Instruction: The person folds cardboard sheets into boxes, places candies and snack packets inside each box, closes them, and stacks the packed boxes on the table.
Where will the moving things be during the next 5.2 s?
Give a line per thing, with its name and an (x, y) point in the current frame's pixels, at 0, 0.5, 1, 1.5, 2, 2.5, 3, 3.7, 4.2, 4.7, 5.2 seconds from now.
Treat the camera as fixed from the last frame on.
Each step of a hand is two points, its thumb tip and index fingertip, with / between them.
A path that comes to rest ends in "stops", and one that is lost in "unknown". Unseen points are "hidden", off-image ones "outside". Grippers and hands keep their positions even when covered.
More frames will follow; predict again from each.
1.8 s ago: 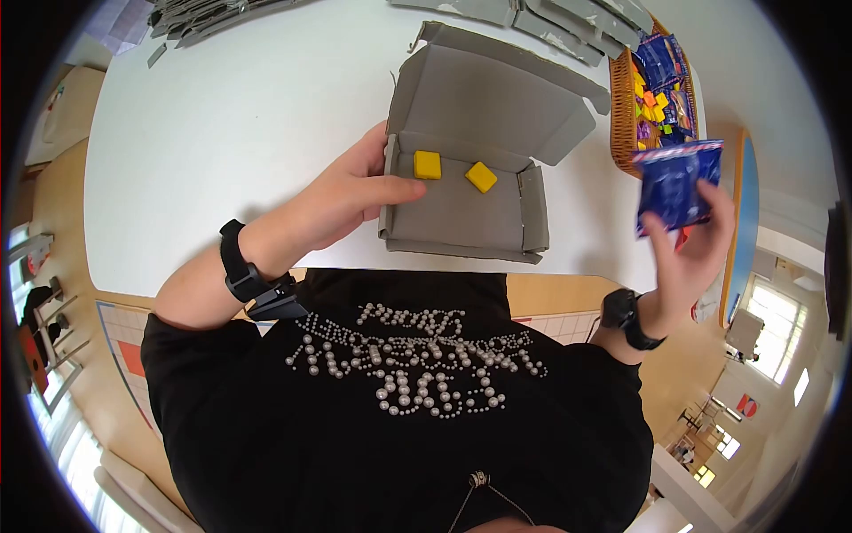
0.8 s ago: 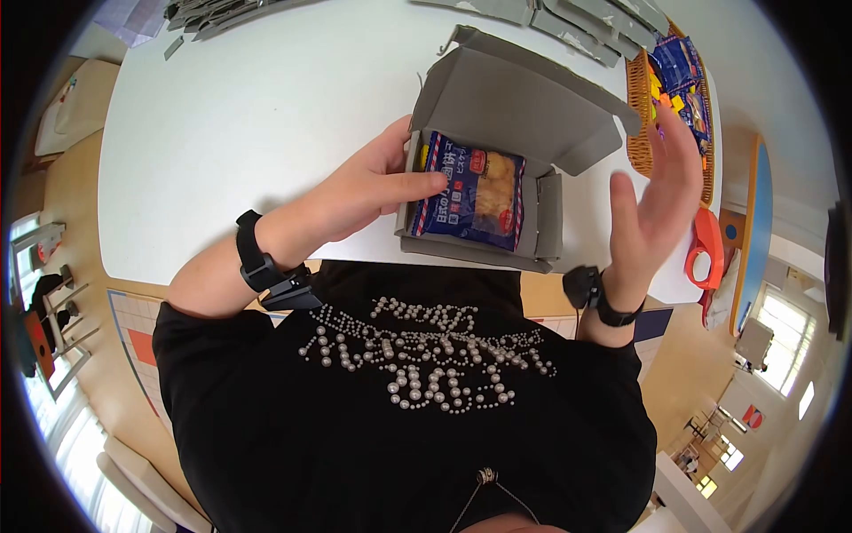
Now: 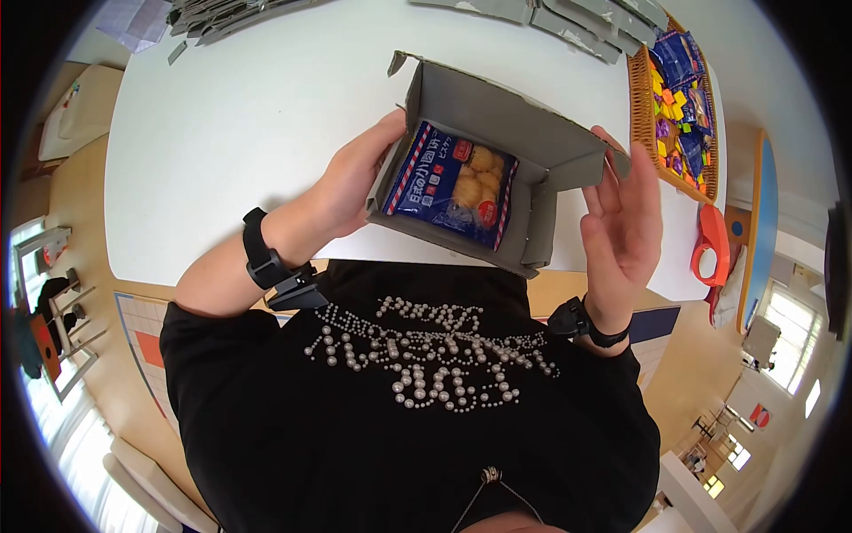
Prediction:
gray cardboard box: (482, 167) (474, 173) (504, 172) (505, 173) (503, 174) (498, 183) (498, 190) (480, 224) (473, 223) (470, 208) (465, 210)
left hand: (402, 118)/(444, 124) (384, 97)/(438, 117) (423, 148)/(436, 102) (426, 159)/(443, 115) (427, 162)/(447, 127) (427, 164)/(450, 138) (446, 177)/(446, 153) (429, 157)/(448, 146) (423, 154)/(438, 144) (411, 139)/(427, 128) (412, 145)/(425, 136)
right hand: (587, 218)/(624, 140) (528, 239)/(544, 183) (564, 207)/(575, 170) (561, 197)/(578, 147) (561, 192)/(575, 150) (537, 197)/(540, 173) (549, 216)/(602, 180) (574, 228)/(563, 210) (557, 232)/(558, 214) (528, 241)/(559, 205) (536, 237)/(553, 221)

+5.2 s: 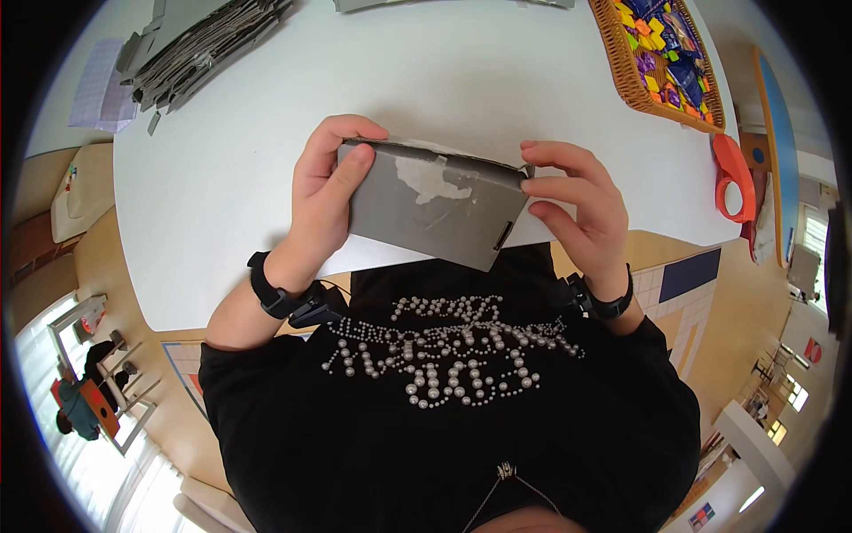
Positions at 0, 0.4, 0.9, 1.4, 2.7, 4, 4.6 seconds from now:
gray cardboard box: (434, 201) (433, 199) (430, 203) (426, 213) (437, 155) (432, 146) (448, 128)
left hand: (366, 151)/(378, 139) (376, 165)/(386, 147) (368, 157)/(382, 141) (367, 159)/(382, 147) (414, 122)/(416, 111) (400, 122)/(403, 105) (380, 109)/(397, 100)
right hand: (521, 210)/(530, 190) (520, 207)/(531, 191) (519, 208)/(522, 190) (528, 219)/(524, 188) (484, 119)/(466, 83) (475, 92)/(463, 78) (497, 78)/(478, 61)

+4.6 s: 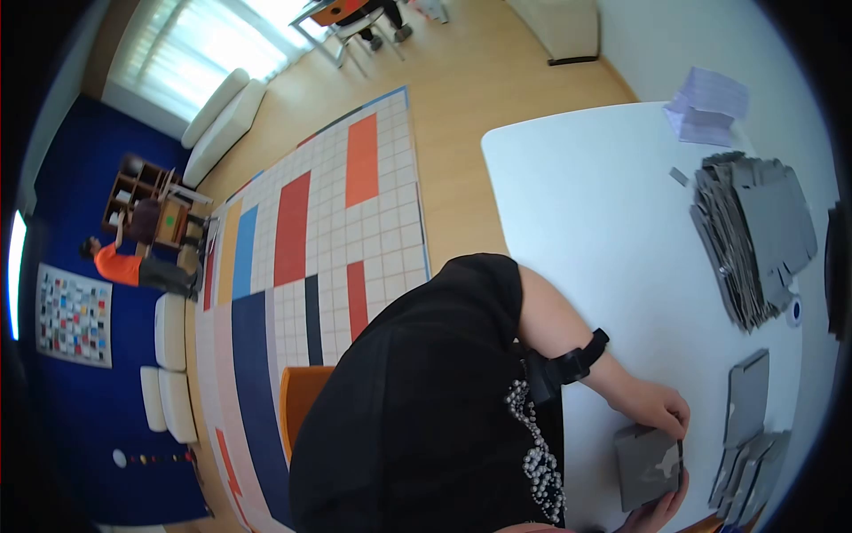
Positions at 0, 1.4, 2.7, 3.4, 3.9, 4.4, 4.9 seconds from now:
gray cardboard box: (648, 466) (642, 460) (644, 457) (624, 467) (635, 465) (642, 493) (618, 473)
left hand: (671, 444)/(672, 443) (666, 434)/(680, 424) (665, 430)/(675, 423) (627, 478)/(650, 458) (633, 484)/(654, 465) (663, 491)/(694, 488) outside
right hand: (671, 488)/(682, 468) (662, 485)/(662, 474) (656, 486)/(670, 470) (648, 492)/(657, 479) (639, 504)/(653, 499) (659, 493)/(674, 480) (646, 485)/(654, 468)

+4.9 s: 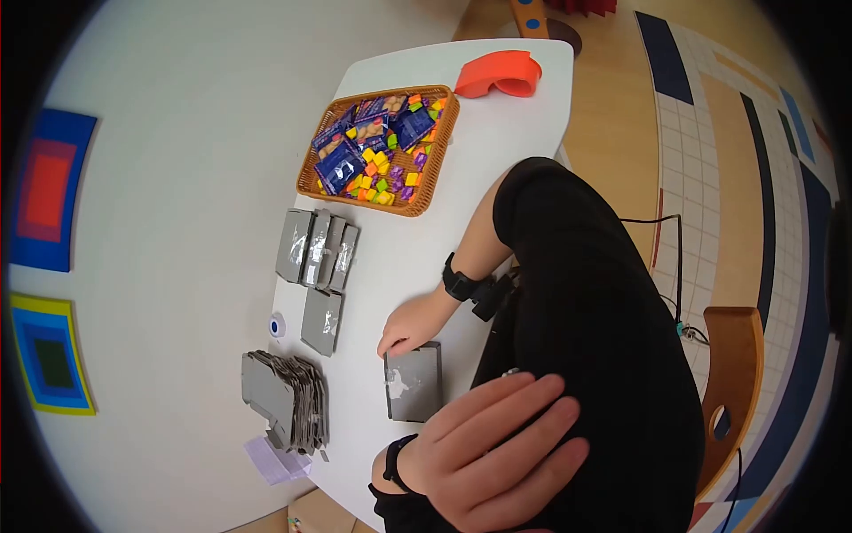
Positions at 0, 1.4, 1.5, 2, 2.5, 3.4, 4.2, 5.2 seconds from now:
gray cardboard box: (414, 381) (406, 367) (403, 365) (411, 375) (412, 365) (411, 358) (411, 358) (317, 353)
left hand: (568, 468)/(569, 451) (584, 322)/(595, 307) (580, 269)/(598, 255) (601, 473)/(597, 428) (425, 419)/(425, 391) (383, 406)/(379, 389) (371, 386)/(355, 375) (323, 373)/(300, 367)
right hand: (393, 355)/(388, 357) (390, 351)/(382, 351) (389, 353)/(380, 352) (392, 351)/(384, 349) (396, 335)/(382, 334) (576, 264)/(576, 262) (556, 272)/(558, 270) (557, 270)/(560, 269)

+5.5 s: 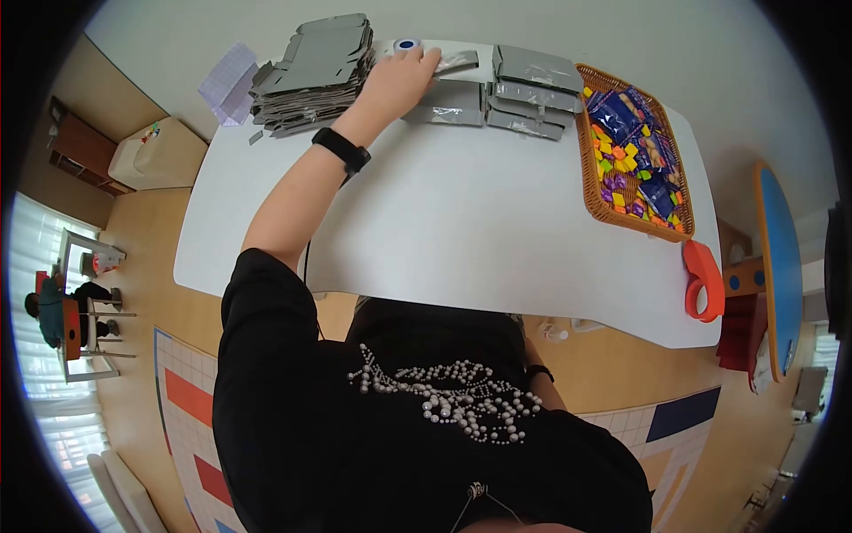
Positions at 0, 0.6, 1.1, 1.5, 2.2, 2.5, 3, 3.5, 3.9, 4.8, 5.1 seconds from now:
gray cardboard box: (442, 64) (445, 91) stops
left hand: (431, 81)/(431, 54) (445, 103)/(437, 79) (299, 330)/(296, 323) (355, 392)/(361, 400) (339, 405)/(338, 404) (307, 408)/(309, 409) (374, 474)/(373, 486) (366, 511)/(359, 521) (336, 445)/(324, 449) (346, 295)/(359, 292) (387, 219)/(389, 226)
right hand: (512, 337)/(511, 340) (513, 341)/(511, 344) (498, 385)/(498, 390) (504, 395)/(507, 400) (515, 393)/(521, 396) (520, 397)/(527, 398) (523, 413)/(530, 412) (524, 437)/(530, 434) (517, 408)/(522, 404) (508, 359)/(513, 363) (631, 233)/(627, 237)

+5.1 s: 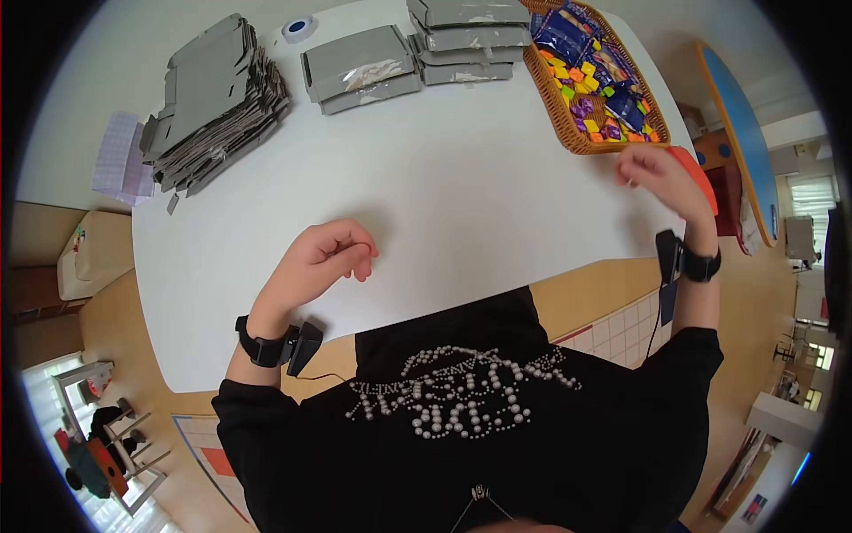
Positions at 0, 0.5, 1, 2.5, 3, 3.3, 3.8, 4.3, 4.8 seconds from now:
flat gray cardboard sheet: hidden hidden hidden (413, 199) (423, 196) (428, 192) (417, 196) (401, 193) (391, 194)
left hand: (362, 250)/(368, 258) (349, 231)/(357, 243) (351, 228)/(359, 240) (423, 286)/(442, 257) (350, 180)/(341, 174) (352, 210)/(342, 193) (326, 220)/(345, 183) (321, 231)/(347, 184) (321, 205)/(340, 180)
right hand: (626, 168)/(621, 172) (551, 110)/(555, 115) (557, 321)/(563, 330) (522, 308)/(525, 307) (523, 306)/(525, 310) (534, 310)/(538, 309) (568, 243)/(554, 230) (592, 124)/(592, 100) (621, 113)/(630, 94)

